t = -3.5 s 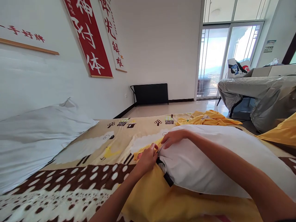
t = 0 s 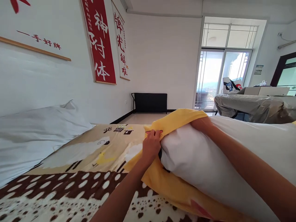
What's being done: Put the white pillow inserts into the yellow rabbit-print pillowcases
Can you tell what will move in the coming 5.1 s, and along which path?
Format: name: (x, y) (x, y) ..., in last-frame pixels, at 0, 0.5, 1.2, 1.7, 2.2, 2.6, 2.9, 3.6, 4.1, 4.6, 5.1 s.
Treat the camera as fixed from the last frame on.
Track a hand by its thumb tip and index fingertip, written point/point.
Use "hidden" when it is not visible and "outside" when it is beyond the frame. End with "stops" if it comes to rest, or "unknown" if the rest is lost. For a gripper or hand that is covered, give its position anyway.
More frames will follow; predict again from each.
white pillow insert: (234, 165) (222, 162) (229, 156) (216, 156) stops
yellow rabbit-print pillowcase: (162, 176) (162, 174) (186, 170) (176, 165) (182, 164) (179, 163) (183, 163) stops
left hand: (158, 139)/(160, 135) (158, 152)/(161, 145) (181, 145)/(186, 135) (155, 142)/(152, 144) (158, 147)/(157, 149) (156, 144)/(156, 148) (157, 147)/(154, 152) (153, 141)/(154, 143) (151, 152)/(151, 152) (157, 149)/(156, 151) (154, 146)/(156, 148)
right hand: (191, 114)/(188, 112) (180, 173)/(174, 165) (183, 150)/(181, 153) (189, 178)/(182, 169) (197, 156)/(198, 161) (161, 145)/(163, 144) (163, 153)/(162, 152) (163, 145)/(161, 147) (168, 141)/(167, 143) (162, 150)/(162, 151) (161, 149)/(160, 149)

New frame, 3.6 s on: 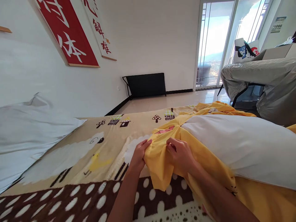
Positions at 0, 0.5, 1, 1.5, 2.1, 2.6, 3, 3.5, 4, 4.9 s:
left hand: (154, 141)/(156, 141) (154, 152)/(154, 153) (160, 148)/(160, 150) (156, 146)/(159, 147) (154, 149)/(157, 145) (157, 145)/(158, 148) (164, 150)/(163, 152) (168, 155)/(170, 153) (159, 142)/(161, 144) (160, 145)/(162, 141)
right hand: (169, 145)/(167, 149) (175, 138)/(174, 141) (169, 150)/(169, 152) (166, 150)/(165, 150) (169, 153)/(172, 159) (171, 147)/(170, 146) (170, 152)/(173, 155) (172, 141)/(170, 143) (165, 159)/(157, 140) (164, 150)/(164, 153)

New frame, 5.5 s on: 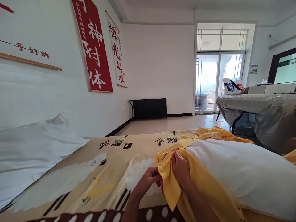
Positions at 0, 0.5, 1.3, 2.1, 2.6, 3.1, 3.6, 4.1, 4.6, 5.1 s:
yellow rabbit-print pillowcase: (203, 186) (206, 183) (208, 181) (207, 182) (206, 182) (205, 181) (205, 182) (205, 187) stops
left hand: (164, 177)/(163, 179) (165, 167)/(167, 170) (166, 165)/(168, 162) (167, 163)/(169, 158) (169, 164)/(169, 158) (167, 163)/(166, 162) (163, 163)/(161, 161) (166, 163)/(164, 162) (157, 164)/(155, 167) (168, 169)/(169, 163)
right hand: (174, 155)/(172, 158) (173, 173)/(173, 177) (170, 171)/(174, 172) (168, 165)/(172, 167) (167, 165)/(171, 167) (167, 163)/(172, 167) (174, 160)/(174, 162) (167, 170)/(170, 171) (170, 167)/(173, 170) (171, 161)/(173, 165)

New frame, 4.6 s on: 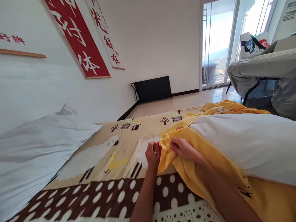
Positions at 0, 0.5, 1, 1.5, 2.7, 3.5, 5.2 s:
left hand: (158, 144)/(158, 147) (170, 149)/(170, 143) (170, 144)/(169, 144) (178, 149)/(180, 143) (160, 142)/(162, 144) (165, 143)/(167, 142) (174, 147)/(170, 147)
right hand: (171, 146)/(175, 149) (172, 141)/(175, 144) (171, 142)/(177, 146) (178, 133)/(179, 137) (176, 141)/(174, 150) (172, 139)/(171, 142) (171, 139)/(172, 142)

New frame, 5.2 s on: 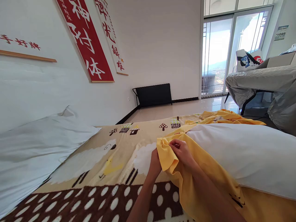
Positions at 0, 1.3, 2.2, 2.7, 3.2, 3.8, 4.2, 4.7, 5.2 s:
left hand: (171, 153)/(167, 153) (158, 156)/(159, 152) (169, 153)/(168, 145) (172, 153)/(168, 155) (167, 154)/(166, 156) (175, 156)/(169, 162) (165, 149)/(163, 154) (166, 149)/(168, 150) (168, 149)/(166, 148)
right hand: (168, 145)/(169, 147) (166, 150)/(165, 151) (170, 143)/(171, 145) (170, 143)/(171, 146) (176, 142)/(171, 139) (174, 142)/(172, 144) (176, 146)/(176, 148) (166, 151)/(169, 152) (168, 146)/(171, 149)

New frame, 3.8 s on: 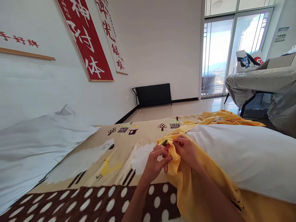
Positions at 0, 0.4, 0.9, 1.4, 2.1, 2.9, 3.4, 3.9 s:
yellow rabbit-print pillowcase: (204, 176) (204, 176) (205, 176) (204, 177) (198, 178) (171, 191) (173, 185) (177, 181)
left hand: (172, 157)/(166, 163) (163, 150)/(161, 155) (163, 150)/(166, 151) (166, 150)/(164, 148) (154, 150)/(156, 149) unknown
right hand: (172, 142)/(170, 144) (174, 147)/(174, 148) (164, 152)/(167, 153) (166, 147)/(169, 150) (169, 149)/(166, 145) (193, 187)/(184, 180) (173, 162)/(174, 159) (186, 153)/(187, 146)

